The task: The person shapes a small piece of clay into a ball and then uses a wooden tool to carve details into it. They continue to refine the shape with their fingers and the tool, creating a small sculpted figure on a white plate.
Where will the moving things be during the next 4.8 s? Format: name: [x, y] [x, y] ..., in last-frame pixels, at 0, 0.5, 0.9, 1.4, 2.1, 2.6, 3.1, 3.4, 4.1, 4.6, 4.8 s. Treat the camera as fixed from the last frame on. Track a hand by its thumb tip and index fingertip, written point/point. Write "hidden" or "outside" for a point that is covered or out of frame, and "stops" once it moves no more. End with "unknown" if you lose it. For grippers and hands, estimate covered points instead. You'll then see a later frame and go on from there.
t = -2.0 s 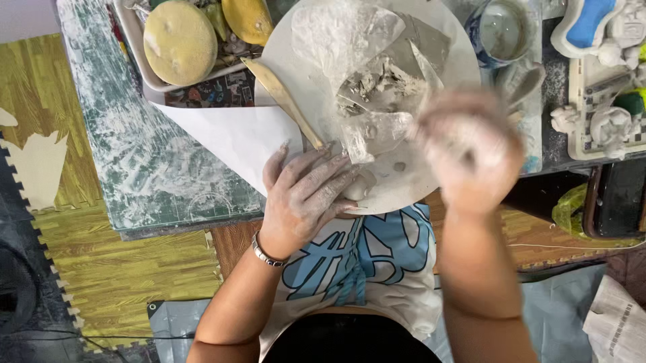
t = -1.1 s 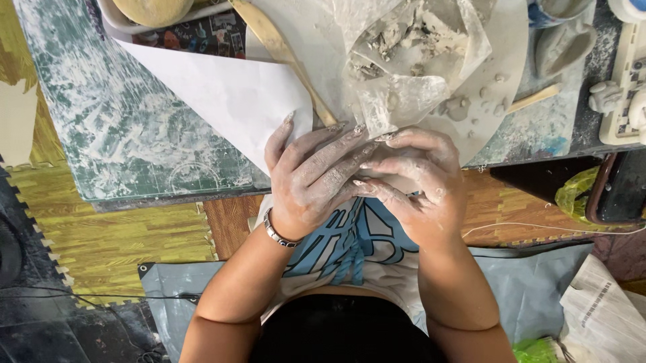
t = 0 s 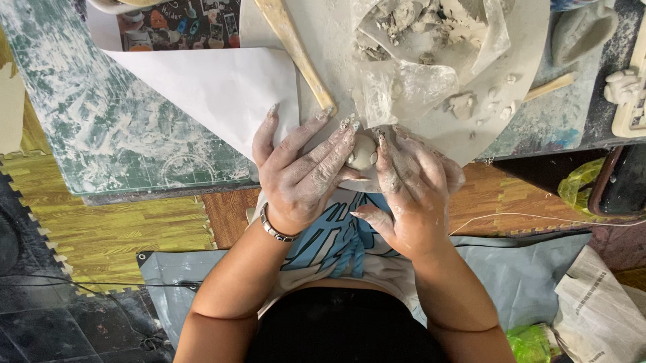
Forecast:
small grey clay ball: [362, 152] [363, 153] [361, 151] [362, 152] [361, 149] [368, 158] [366, 155] [367, 154] [365, 159] [376, 160] [375, 160]
left hand: [361, 173]/[351, 139] [358, 166]/[347, 137] [363, 170]/[350, 132] [364, 170]/[348, 130] [360, 167]/[333, 121] [359, 172]/[358, 141] [352, 173]/[354, 139] [351, 169]/[356, 138] [369, 186]/[354, 137] [373, 190]/[367, 146] [375, 183]/[370, 141]
right hand: [350, 211]/[380, 143] [337, 217]/[349, 157] [349, 217]/[358, 151] [361, 213]/[379, 139] [363, 203]/[386, 135] [359, 205]/[385, 135] [352, 214]/[364, 152] [356, 215]/[359, 156] [370, 223]/[390, 143] [382, 205]/[413, 137] [381, 199]/[401, 140]

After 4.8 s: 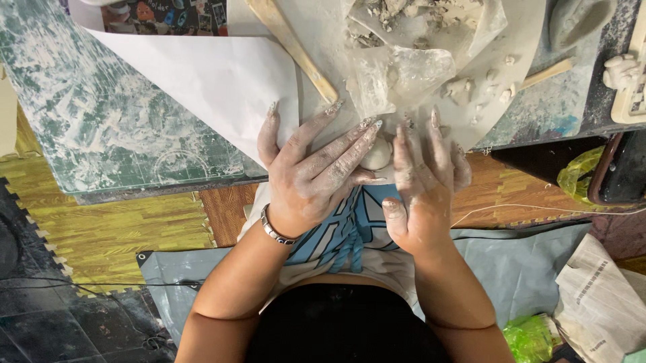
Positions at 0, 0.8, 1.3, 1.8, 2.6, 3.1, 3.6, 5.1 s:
small grey clay ball: [376, 153] [375, 156] [374, 154] [372, 151] [370, 152] [377, 153] [380, 154] [311, 107]
round white plate: [387, 33] [387, 33] [387, 33] [387, 33] [387, 33] [387, 33] [387, 33] [396, 16]
left hand: [376, 177]/[371, 133] [376, 180]/[368, 130] [367, 197]/[368, 131] [363, 197]/[364, 130] [363, 203]/[359, 128] [386, 175]/[371, 118] [391, 183]/[372, 119] [304, 205]/[271, 104]
right hand: [382, 193]/[403, 132] [379, 194]/[400, 128] [374, 203]/[375, 179] [377, 173]/[363, 165] [370, 163]/[368, 163] [422, 232]/[436, 136] [388, 228]/[430, 154] [328, 196]/[366, 118]

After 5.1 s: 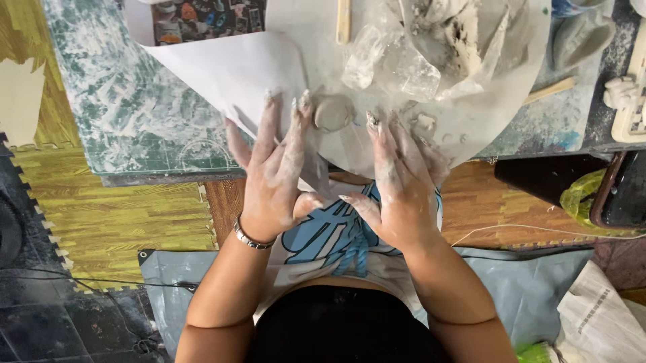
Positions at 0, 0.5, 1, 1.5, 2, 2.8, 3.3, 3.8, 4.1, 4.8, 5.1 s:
small grey clay ball: [333, 113] [324, 112] [323, 116] [323, 113] [317, 115] [312, 110] hidden hidden hidden hidden hidden
round white plate: [409, 42] [396, 51] stops
printed photo collage sheet: [232, 71] [226, 79] [225, 83] [222, 81] [220, 82] [210, 78] [203, 82] [206, 83] [214, 81] [182, 84] [186, 100]
left hand: [321, 198]/[296, 110] [308, 200]/[312, 115] [316, 195]/[306, 111] [332, 195]/[304, 108] [322, 199]/[301, 112] [318, 197]/[297, 110] [274, 175]/[239, 94] [291, 184]/[252, 98] [330, 192]/[283, 114] [358, 252]/[343, 189] [339, 220]/[278, 161]
right hand: [340, 196]/[380, 126] [316, 177]/[324, 119] [323, 174]/[347, 115] [333, 183]/[360, 117] [327, 174]/[302, 133] [329, 170]/[312, 130] [304, 121]/[287, 103] [303, 127]/[290, 102] [312, 132]/[296, 85] [305, 165]/[289, 70] [306, 124]/[290, 70]

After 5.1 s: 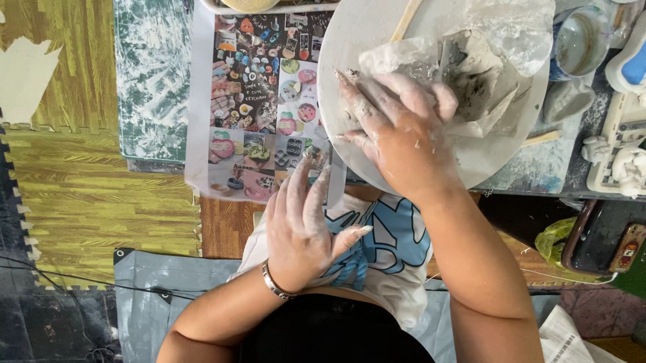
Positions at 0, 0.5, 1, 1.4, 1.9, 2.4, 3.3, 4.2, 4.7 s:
small grey clay ball: hidden [364, 134] [399, 194] [407, 194] [401, 191] [394, 184] [362, 151] [386, 154] [386, 154]
left hand: [368, 228]/[321, 167] [307, 187]/[295, 128] [384, 271]/[388, 186] [372, 262]/[387, 182] [369, 270]/[400, 195] [380, 251]/[373, 166] [315, 212]/[307, 148] [326, 206]/[310, 206] [326, 209]/[312, 206]
right hand: [347, 137]/[345, 88] [357, 156]/[367, 99] [396, 222]/[414, 159] [390, 219]/[415, 164] [394, 217]/[416, 157] [403, 200]/[405, 155] [369, 171]/[359, 119] [421, 180]/[444, 148] [413, 181]/[422, 165]

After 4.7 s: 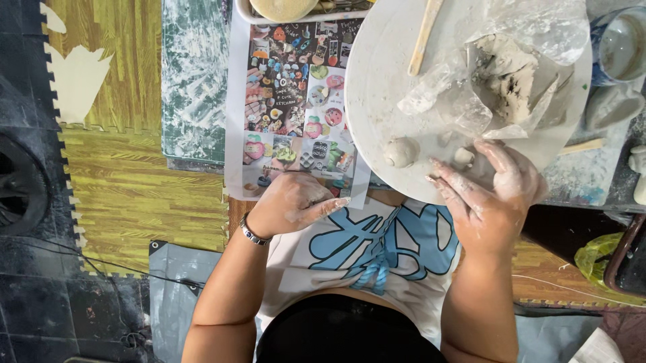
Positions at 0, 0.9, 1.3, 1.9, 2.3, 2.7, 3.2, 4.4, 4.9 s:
left hand: [343, 208]/[329, 205] [425, 215]/[410, 196] [467, 203]/[484, 190] [470, 209]/[486, 196] [483, 183]/[492, 169] [482, 186]/[512, 168] [503, 187]/[493, 167] [497, 204]/[505, 192] [492, 212]/[500, 194]
right hand: [431, 183]/[440, 166] [468, 173]/[481, 175] [478, 189]/[475, 181] [472, 208]/[468, 189] [500, 180]/[485, 173] [504, 167]/[491, 162] [499, 196]/[493, 191] [501, 205]/[474, 190] [501, 201]/[495, 195]

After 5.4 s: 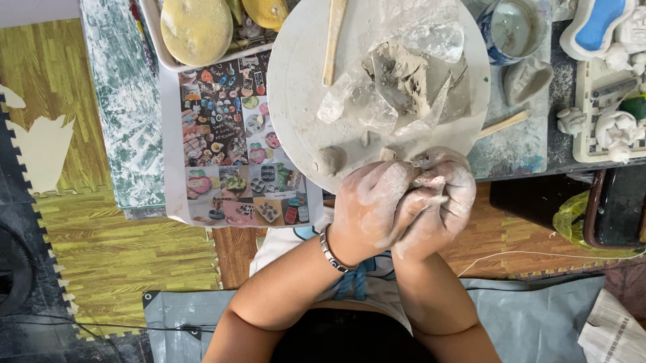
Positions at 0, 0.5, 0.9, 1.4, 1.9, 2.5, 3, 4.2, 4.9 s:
left hand: [431, 197]/[418, 174] [424, 192]/[416, 179] [431, 196]/[423, 169] [414, 186]/[414, 174] [397, 185]/[397, 175] [383, 184]/[391, 181] [396, 183]/[392, 172] [396, 167]/[399, 149] [438, 222]/[445, 186]
right hand: [430, 181]/[434, 169] [421, 188]/[427, 175] [430, 182]/[425, 184] [468, 156]/[457, 141] [484, 149]/[458, 164] [465, 158]/[451, 149] [462, 148]/[472, 133] [467, 151]/[446, 153] [472, 180]/[461, 165]

